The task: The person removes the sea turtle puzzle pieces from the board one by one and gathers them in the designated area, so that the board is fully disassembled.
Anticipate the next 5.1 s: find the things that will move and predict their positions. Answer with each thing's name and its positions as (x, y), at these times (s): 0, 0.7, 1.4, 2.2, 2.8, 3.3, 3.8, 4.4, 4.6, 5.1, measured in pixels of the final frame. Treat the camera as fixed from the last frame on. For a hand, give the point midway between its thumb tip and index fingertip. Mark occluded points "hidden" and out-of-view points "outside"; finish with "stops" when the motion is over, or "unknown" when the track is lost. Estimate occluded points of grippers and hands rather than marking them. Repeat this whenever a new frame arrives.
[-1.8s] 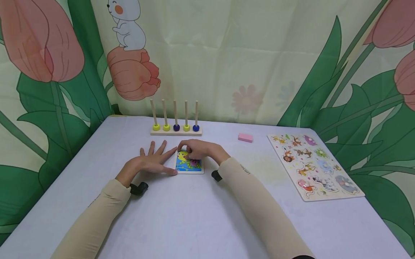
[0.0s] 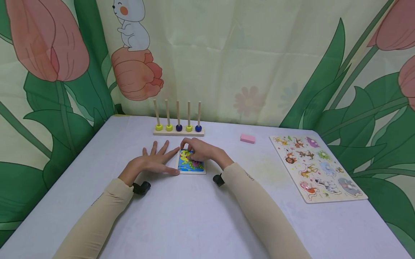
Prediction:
jigsaw corner piece with yellow turtle face: (185, 155) (185, 154) (185, 154) (191, 153) (202, 153) (212, 154) (215, 155) stops
right hand: (186, 154) (185, 153) (185, 153) (191, 154) (204, 153) (214, 154) (218, 155) stops

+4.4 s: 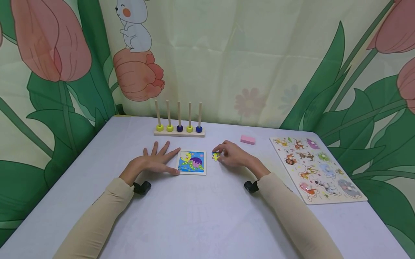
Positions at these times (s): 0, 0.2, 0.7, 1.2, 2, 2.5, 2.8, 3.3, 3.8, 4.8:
right hand: (218, 156) (218, 157) (218, 157) (218, 157) (209, 156) (199, 156) (196, 157) (192, 157) stops

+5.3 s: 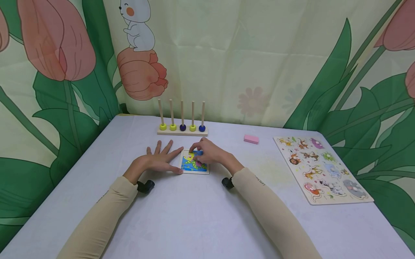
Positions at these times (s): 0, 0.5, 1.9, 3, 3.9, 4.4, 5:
right hand: (193, 157) (193, 157) (194, 155) (194, 154) (195, 154) (196, 154) (205, 153)

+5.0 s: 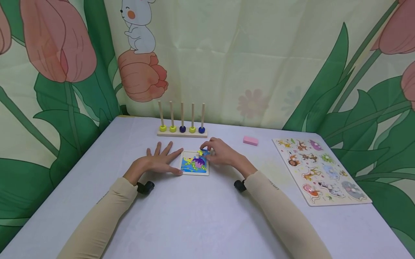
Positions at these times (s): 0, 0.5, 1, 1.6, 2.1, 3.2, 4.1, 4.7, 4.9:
blue and yellow jigsaw edge piece: (204, 153) (214, 154) (225, 155) (229, 156) (230, 157) (230, 157) (229, 155) hidden hidden
right hand: (205, 154) (215, 155) (225, 156) (231, 158) (232, 158) (232, 159) (223, 156) (206, 158) (204, 159)

